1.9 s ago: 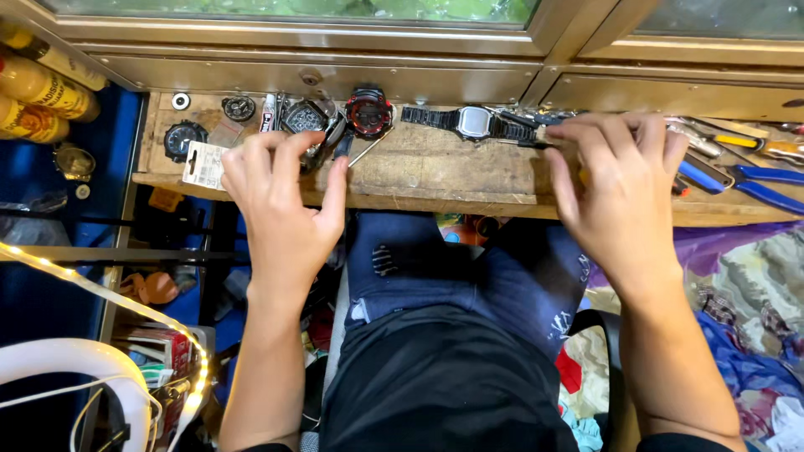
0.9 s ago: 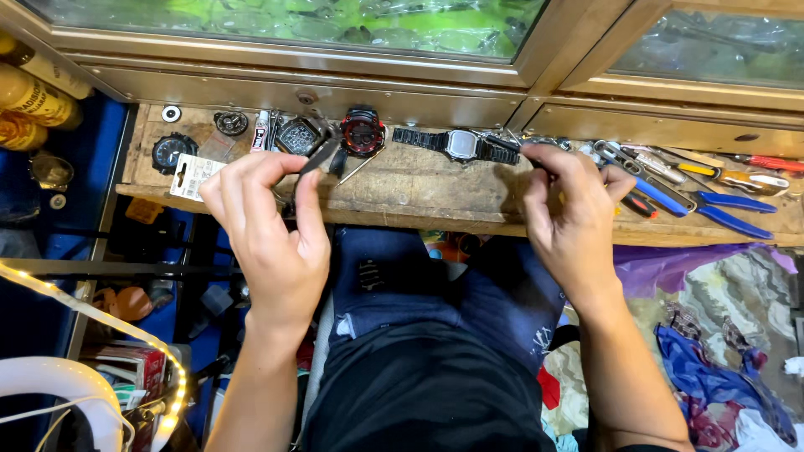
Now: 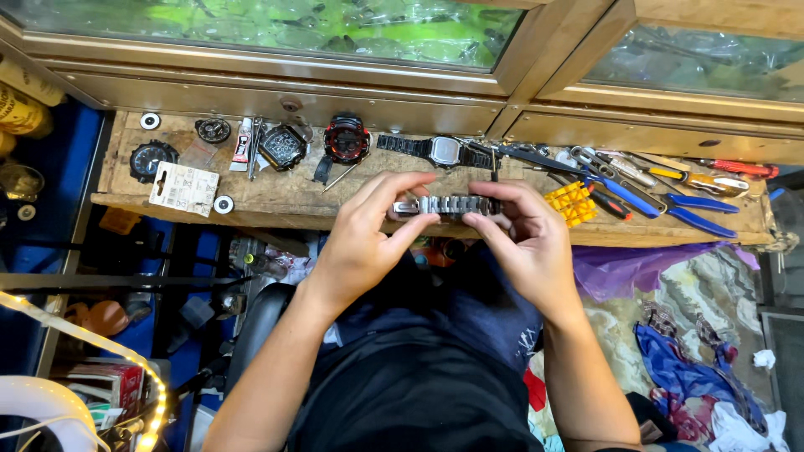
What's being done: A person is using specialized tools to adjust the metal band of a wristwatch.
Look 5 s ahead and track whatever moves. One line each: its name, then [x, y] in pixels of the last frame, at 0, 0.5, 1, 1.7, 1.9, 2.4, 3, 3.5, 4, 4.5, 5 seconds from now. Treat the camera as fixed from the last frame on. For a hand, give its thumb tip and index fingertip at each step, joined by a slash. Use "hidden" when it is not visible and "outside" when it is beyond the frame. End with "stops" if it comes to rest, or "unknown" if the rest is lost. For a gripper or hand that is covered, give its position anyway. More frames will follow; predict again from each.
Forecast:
metal link-band wristwatch: [446, 205] [451, 185] [460, 185] [459, 210] [454, 236] [418, 257] [385, 248] [394, 265] [396, 263] [374, 266] [383, 263]
small black screwdriver: [494, 171] [484, 154] [506, 160] [507, 148] [472, 182] [407, 210] [504, 181] [482, 184] [490, 183] stops
yellow plastic band holder block: [572, 203] [572, 203] [572, 203] [572, 203] [572, 203] [572, 203] [572, 203] [572, 203] [572, 203] [572, 203] [556, 211]
left hand: [434, 213]/[432, 171] [475, 193]/[480, 148] [437, 187]/[450, 145] [452, 244]/[443, 201] [427, 237]/[431, 205] [415, 266]/[434, 263] [393, 251]/[433, 233] [387, 247]/[447, 246] [388, 249]/[435, 261] [380, 264]/[401, 285] [388, 258]/[413, 278]
right hand: [468, 218]/[475, 186] [455, 200]/[468, 166] [489, 194]/[493, 181] [494, 183]/[488, 166] [469, 212]/[460, 198] [432, 233]/[411, 232] [516, 202]/[515, 191] [493, 189]/[492, 182] [502, 190]/[504, 182] [538, 165]/[536, 159] [546, 171]/[544, 160]

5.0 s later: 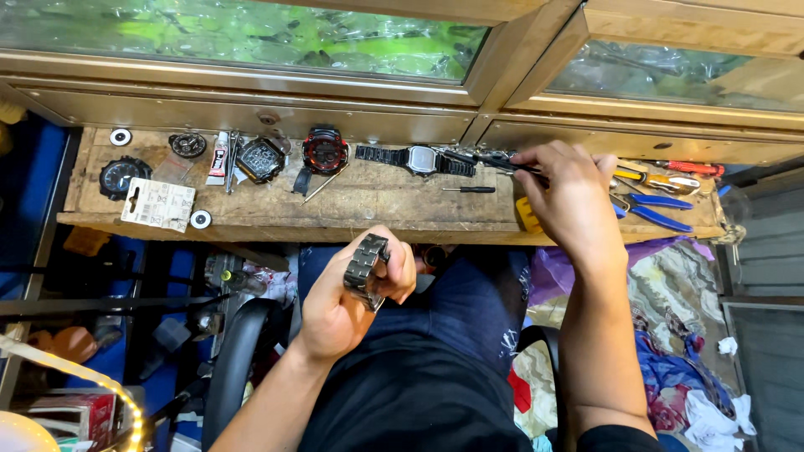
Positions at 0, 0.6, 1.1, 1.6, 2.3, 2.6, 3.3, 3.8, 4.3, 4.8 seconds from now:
metal link-band wristwatch: [367, 269] [364, 261] [362, 265] [368, 265] [376, 271] [387, 273] [392, 271] [376, 284] [402, 289] [430, 293]
silver metal screwdriver: [595, 172] [595, 172] [595, 172] [595, 172] [595, 172] [595, 172] [595, 172] [646, 150] [607, 202] [521, 247]
left hand: [371, 263]/[396, 282] [367, 247]/[392, 261] [362, 248]/[381, 274] [372, 248]/[388, 272] [378, 254]/[396, 279] [388, 254]/[405, 279] [391, 247]/[418, 274] [369, 263]/[410, 279] [386, 265]/[450, 273] [417, 266]/[460, 264]
right hand: [518, 175]/[515, 166] [568, 159]/[564, 151] [597, 181]/[580, 174] [580, 180]/[560, 173] [622, 199]/[612, 192] [629, 189]/[626, 175] [613, 179]/[611, 178] [684, 142]/[694, 137] [641, 192]/[657, 174] [560, 244]/[574, 221]

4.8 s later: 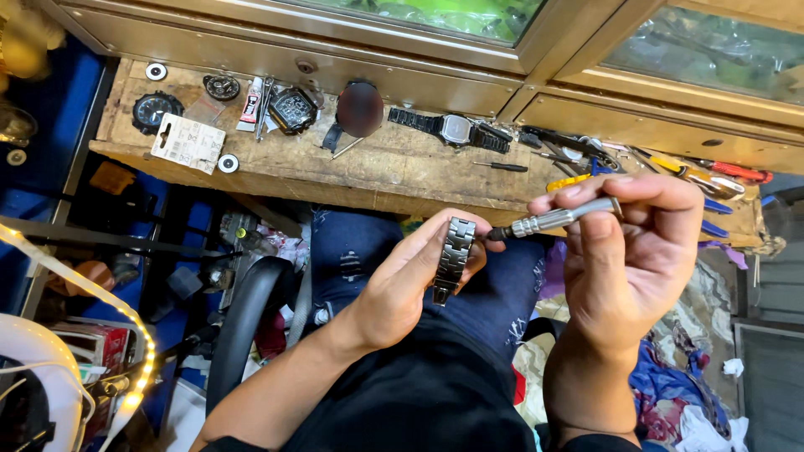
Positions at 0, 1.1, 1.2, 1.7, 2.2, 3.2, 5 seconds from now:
metal link-band wristwatch: [454, 257] [462, 257] [462, 257] [462, 254] [434, 238] [414, 237] [423, 256]
silver metal screwdriver: [557, 218] [531, 204] [530, 204] [550, 196] [682, 159] [665, 162] [665, 162]
left hand: [444, 227]/[488, 233] [456, 225]/[506, 251] [455, 226]/[507, 250] [457, 228]/[491, 246] [435, 227]/[457, 239] [409, 214]/[441, 229] [420, 242]/[465, 243]
right hand: [602, 216]/[620, 196] [545, 194]/[577, 171] [543, 193]/[575, 169] [570, 182]/[604, 165] [727, 158]/[752, 164] outside unknown

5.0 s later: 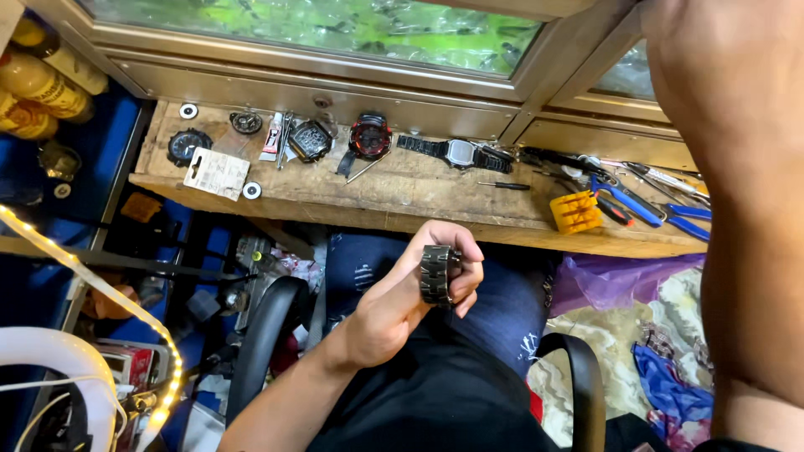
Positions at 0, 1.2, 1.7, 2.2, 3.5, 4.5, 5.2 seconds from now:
metal link-band wristwatch: [437, 274] [479, 276] [488, 291] [488, 291] [492, 297] [486, 310] [442, 256]
flat red-handled tool: hidden [502, 278] hidden hidden [532, 305] [492, 324] [641, 204]
left hand: [434, 261]/[474, 262] [471, 263]/[476, 268] [485, 280]/[477, 280] [484, 284]/[473, 280] [492, 293]/[476, 290] [476, 299]/[476, 301] [444, 247]/[459, 254]

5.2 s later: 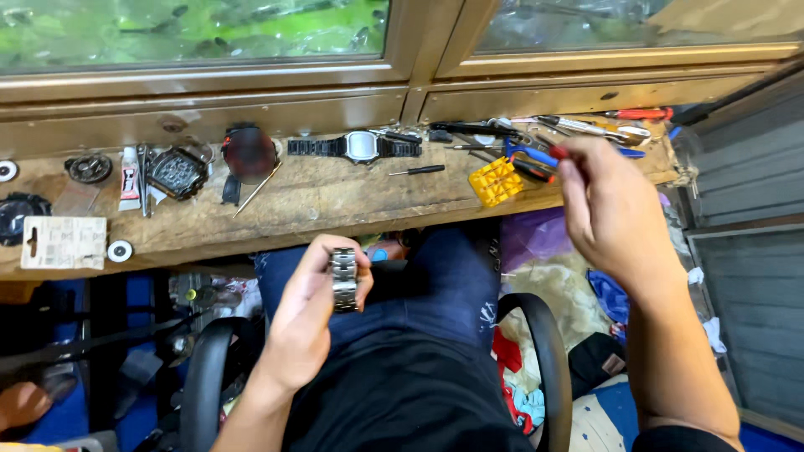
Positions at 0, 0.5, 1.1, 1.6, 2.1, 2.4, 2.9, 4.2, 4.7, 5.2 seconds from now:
metal link-band wristwatch: [344, 279] [337, 272] [316, 270] [288, 274] [304, 323] [321, 345] [337, 344] [351, 346] [378, 331] [304, 315]
flat red-handled tool: [555, 151] [556, 124] [550, 141] stops
red and yellow screwdriver: hidden outside outside outside [641, 52] [477, 246] [427, 258] [414, 264] [411, 281] [318, 270]
left hand: [342, 270]/[365, 270] [336, 267]/[368, 251] [319, 259]/[346, 232] [284, 259]/[333, 223] [260, 333]/[377, 257] [281, 356]/[387, 274] [310, 353]/[385, 273] [313, 355]/[393, 291] [373, 323]/[399, 311] [306, 303]/[324, 301]
right hand: [560, 174]/[558, 157] [569, 135]/[572, 116] outside outside unknown

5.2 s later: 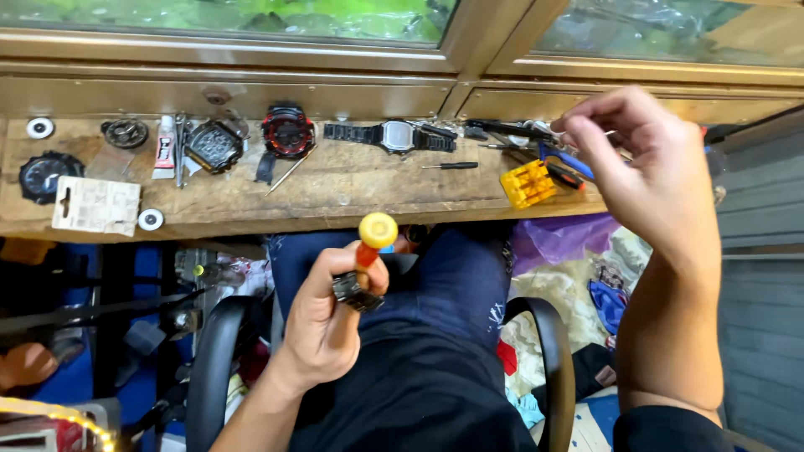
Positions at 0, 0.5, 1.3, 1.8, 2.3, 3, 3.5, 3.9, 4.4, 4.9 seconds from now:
metal link-band wristwatch: [357, 293] [352, 281] [369, 278] [377, 281] [392, 271] [397, 270] [399, 255] [412, 253] [425, 255] [425, 262]
red and yellow screwdriver: [369, 249] [348, 237] [369, 226] [385, 224] [426, 211] [430, 216] [436, 194] [451, 189] [460, 201] [485, 212]
small watchmaker's hammer: outside outside outside outside outside [538, 145] [548, 135] stops
left hand: [360, 281]/[377, 280] [354, 268]/[362, 273] [370, 265]/[383, 268] [376, 267]/[393, 270] [386, 266]/[404, 255] [388, 268]/[412, 255] [386, 260]/[412, 254] [397, 251]/[424, 249] [413, 253]/[434, 235] [428, 256]/[448, 233]
right hand: [574, 122]/[575, 122] [655, 153]/[647, 150] [680, 143]/[677, 141] outside unknown

